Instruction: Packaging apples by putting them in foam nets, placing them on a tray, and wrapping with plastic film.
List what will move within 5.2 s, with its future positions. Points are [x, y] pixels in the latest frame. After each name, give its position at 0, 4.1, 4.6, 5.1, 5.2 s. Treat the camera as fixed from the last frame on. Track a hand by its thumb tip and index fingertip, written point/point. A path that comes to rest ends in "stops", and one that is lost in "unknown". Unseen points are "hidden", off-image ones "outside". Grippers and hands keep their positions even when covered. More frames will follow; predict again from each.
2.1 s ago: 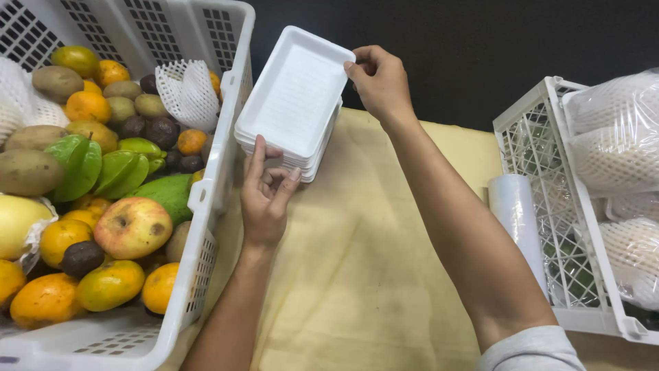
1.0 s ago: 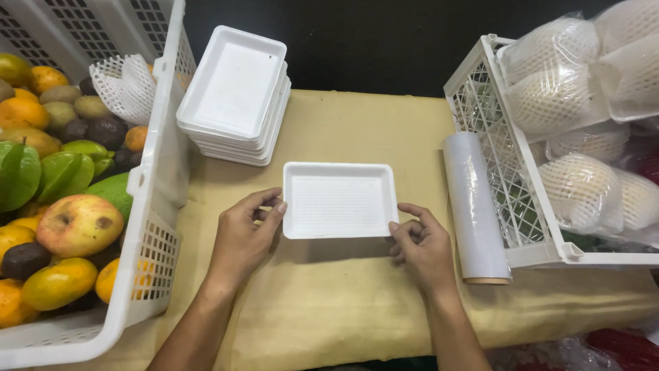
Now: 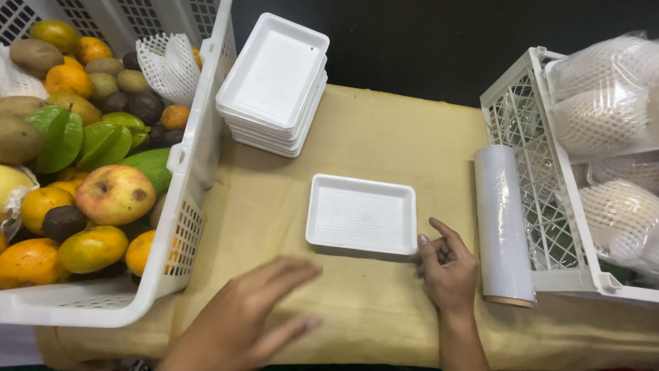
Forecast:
yellow-red apple: [115, 195] [402, 199] [363, 210] [337, 212] [339, 214]
right hand: [423, 239]/[430, 221] [381, 230]/[409, 171] [346, 242]/[367, 186] [320, 245]/[341, 188] [321, 246]/[339, 186]

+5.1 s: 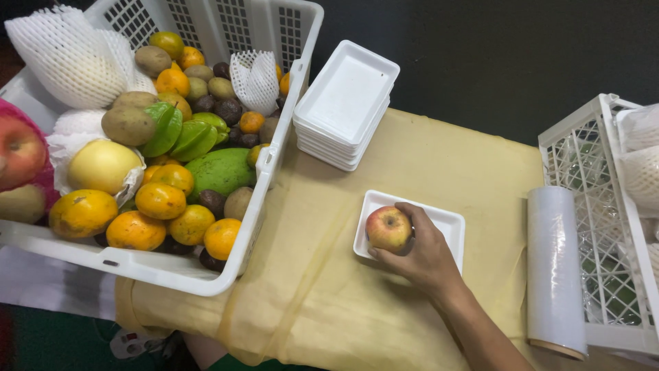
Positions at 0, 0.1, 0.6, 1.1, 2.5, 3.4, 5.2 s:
red apple in pink net: [14, 150] [20, 150] [319, 285] [424, 209] [421, 224] [463, 231] [430, 228]
left hand: [35, 155]/[32, 155] [52, 165]/[50, 166] [319, 339]/[271, 220] [420, 228]/[393, 169] [402, 228]/[417, 196] [420, 258]/[402, 193] unknown
right hand: [372, 257]/[397, 206] [372, 257]/[396, 204] [413, 263]/[429, 201] [408, 248]/[453, 188] [421, 268]/[459, 209] [437, 253]/[476, 198] [389, 218]/[406, 165]

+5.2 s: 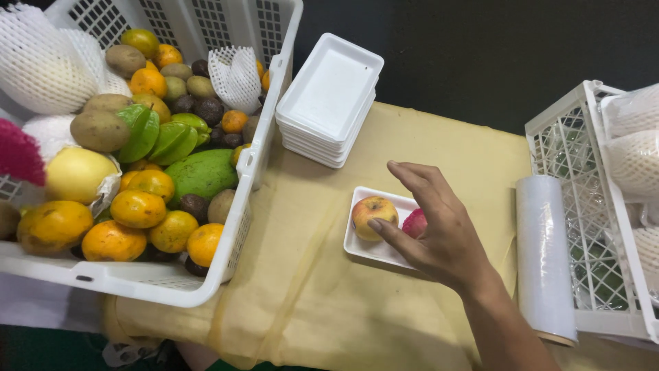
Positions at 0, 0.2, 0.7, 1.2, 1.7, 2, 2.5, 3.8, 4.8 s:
yellow-red apple: [374, 217] [374, 217] [374, 217] [374, 217] [372, 224] [379, 226] [446, 213] [429, 214] [399, 207]
pink foam net: hidden [90, 139] [380, 230] [369, 192] [356, 174] [355, 175] [382, 199] [397, 199] [400, 189]
right hand: [377, 221]/[392, 166] [353, 224]/[369, 163] [395, 230]/[389, 211] [395, 229]/[406, 183] [365, 249]/[380, 208] [373, 247]/[387, 212] [447, 255]/[459, 172] [397, 238]/[452, 188] [438, 217]/[455, 215]

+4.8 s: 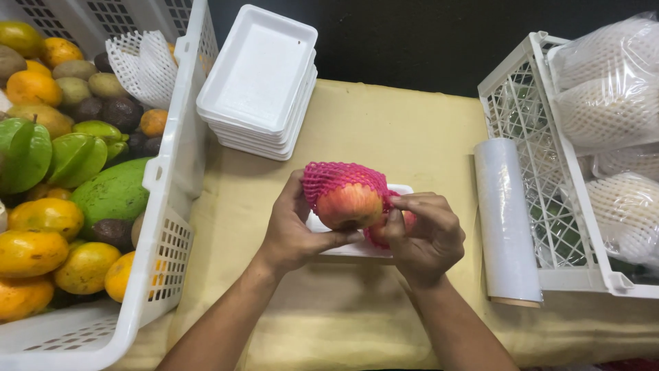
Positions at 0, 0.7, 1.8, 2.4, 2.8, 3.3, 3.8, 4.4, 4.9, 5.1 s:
white foam tray: [360, 232] [360, 232] [360, 232] [360, 232] [360, 232] [360, 232] [360, 232] [375, 225] [374, 231] [373, 236]
yellow-red apple: [348, 200] [354, 203] [342, 192] [346, 216] [333, 221] [335, 214] [342, 213] [358, 228] stops
pink foam net: [345, 180] [351, 182] [345, 173] [333, 205] [319, 222] [323, 223] [343, 227] [360, 245] stops
roll of plastic film: [507, 222] [507, 222] [507, 222] [507, 222] [507, 222] [507, 222] [507, 222] [507, 222] [485, 219] [485, 221]
left hand: [359, 238]/[328, 174] [356, 235]/[329, 173] [337, 207]/[329, 161] [317, 198]/[324, 172] [310, 206]/[306, 183] [303, 204]/[314, 186] [345, 234]/[349, 200] [315, 244]/[321, 169] [313, 242]/[327, 173] [310, 238]/[328, 177]
right hand: [390, 207]/[406, 203] [344, 222]/[377, 177] [366, 216]/[380, 185] [335, 237]/[353, 181] [340, 249]/[331, 189] [338, 247]/[337, 186] [380, 212]/[400, 165] [491, 274]/[533, 245] [521, 234]/[512, 222] [514, 216]/[500, 212]

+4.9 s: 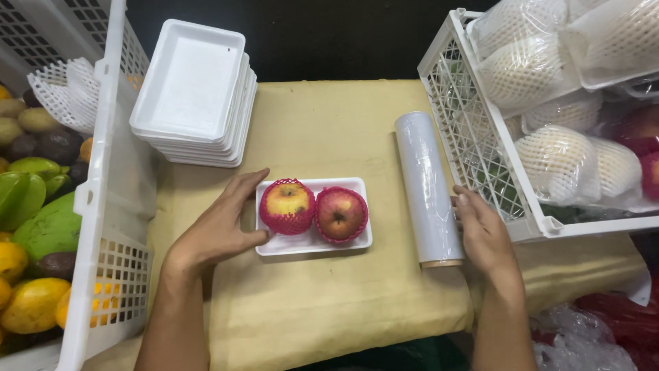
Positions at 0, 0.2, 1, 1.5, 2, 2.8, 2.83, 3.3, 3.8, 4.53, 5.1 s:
roll of plastic film: [428, 190] [430, 191] [430, 190] [374, 205] [376, 202] [381, 206] [380, 208] [386, 209] [398, 203] [400, 205] [404, 205]
left hand: [266, 239]/[271, 171] [263, 236]/[273, 175] [279, 198]/[271, 168] [323, 151]/[311, 132] [274, 150]/[282, 153] [311, 165]/[322, 167] [305, 162]/[317, 166] [275, 147]/[295, 151] [245, 126]/[264, 131] [208, 149]/[229, 150] [159, 140]/[180, 140]
right hand: [460, 197]/[454, 188] [453, 182]/[445, 181] [444, 187]/[422, 168] [388, 248]/[396, 180] [373, 242]/[402, 169] [362, 245]/[400, 160] [363, 245]/[400, 161] [368, 227]/[386, 164] [378, 225]/[383, 175] [380, 225]/[387, 179] [392, 214]/[388, 184]

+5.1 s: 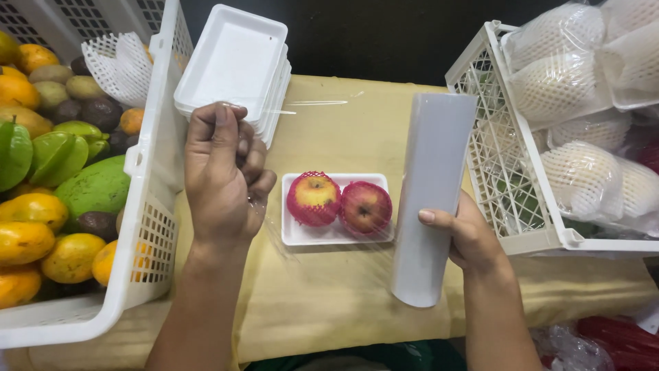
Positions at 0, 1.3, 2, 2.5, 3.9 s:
roll of plastic film: [431, 199] [440, 196] [446, 203] [449, 206] [449, 211]
left hand: [220, 107]/[237, 110] [161, 53]/[174, 70] [133, 56]/[148, 68] [187, 81]/[185, 77] [197, 111]/[198, 111]
right hand: [420, 206]/[416, 178] [440, 204]/[430, 185] [449, 203]/[435, 192] [453, 204]/[440, 185] [445, 205]/[438, 195]

